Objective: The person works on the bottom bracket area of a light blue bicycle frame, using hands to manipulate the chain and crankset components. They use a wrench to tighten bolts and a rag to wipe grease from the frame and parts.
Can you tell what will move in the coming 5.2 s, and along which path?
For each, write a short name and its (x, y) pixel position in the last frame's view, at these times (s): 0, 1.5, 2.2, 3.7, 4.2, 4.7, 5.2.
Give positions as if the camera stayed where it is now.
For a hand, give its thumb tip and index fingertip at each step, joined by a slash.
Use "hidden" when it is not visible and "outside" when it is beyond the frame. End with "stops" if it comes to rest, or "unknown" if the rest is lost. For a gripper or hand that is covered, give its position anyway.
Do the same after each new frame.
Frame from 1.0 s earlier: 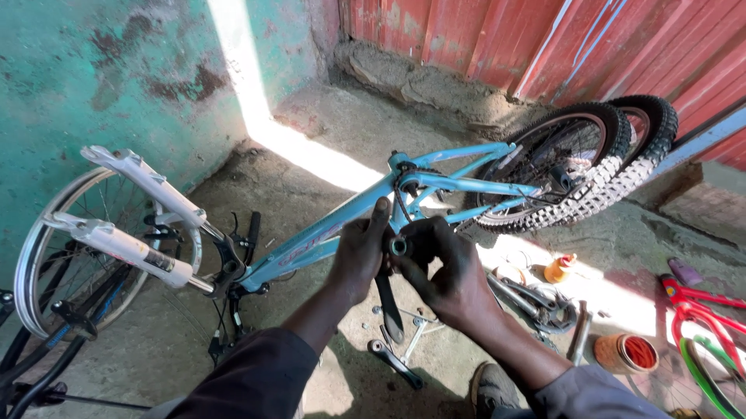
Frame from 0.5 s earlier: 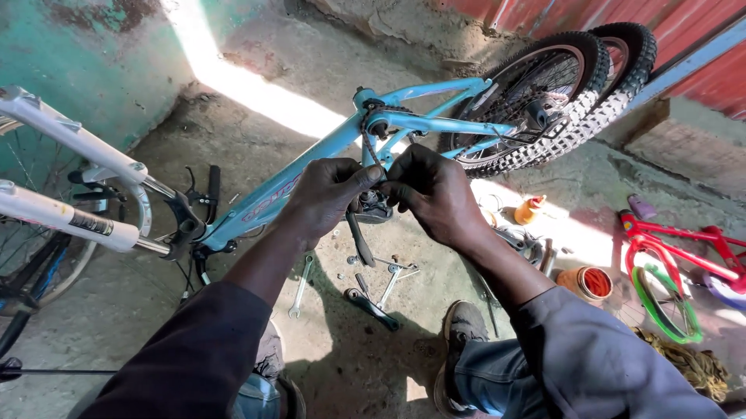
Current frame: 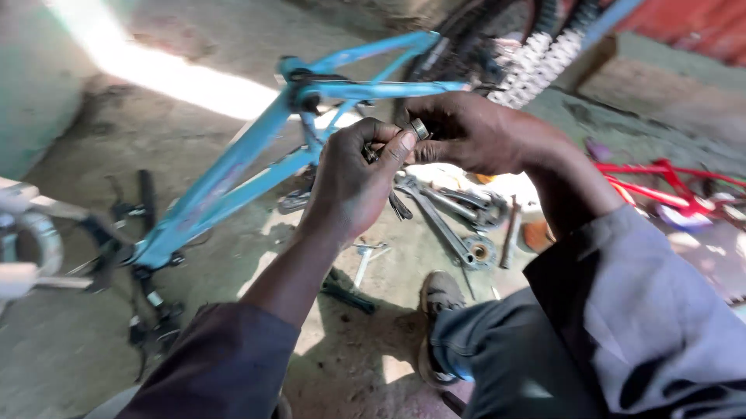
metal bottom bracket assembly: (402, 137) (374, 225) (438, 281) (353, 229) (354, 220) (285, 171) (224, 150)
dirty yellow rag: (653, 292) (653, 292) (647, 294) (313, 247) (333, 222) (303, 198) (281, 251)
left hand: (412, 136)/(409, 151) (383, 231)/(379, 222) (444, 288)/(435, 290) (350, 212)/(339, 187) (352, 196)/(340, 183) (253, 109)/(274, 134) (223, 155)/(231, 171)
right hand: (410, 159)/(401, 145) (500, 289)/(501, 293) (575, 300)/(581, 306) (345, 100)/(355, 120) (362, 82)/(373, 111) (362, 155)/(373, 182) (377, 170)/(369, 180)

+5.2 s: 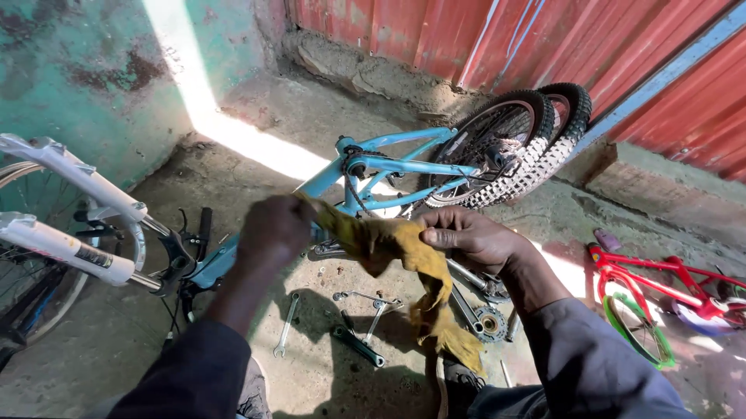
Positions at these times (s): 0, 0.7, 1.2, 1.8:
metal bottom bracket assembly: (325, 206) (272, 179) (278, 191) (330, 227)
dirty yellow rag: (408, 256) (341, 219) (362, 243) (397, 267)
left hand: (312, 209)/(312, 221) (241, 157)/(247, 152) (251, 159)/(257, 172) (323, 184)/(316, 223)
right hand: (424, 232)/(416, 238) (424, 228)/(426, 231) (506, 172)/(498, 179) (428, 233)/(434, 211)

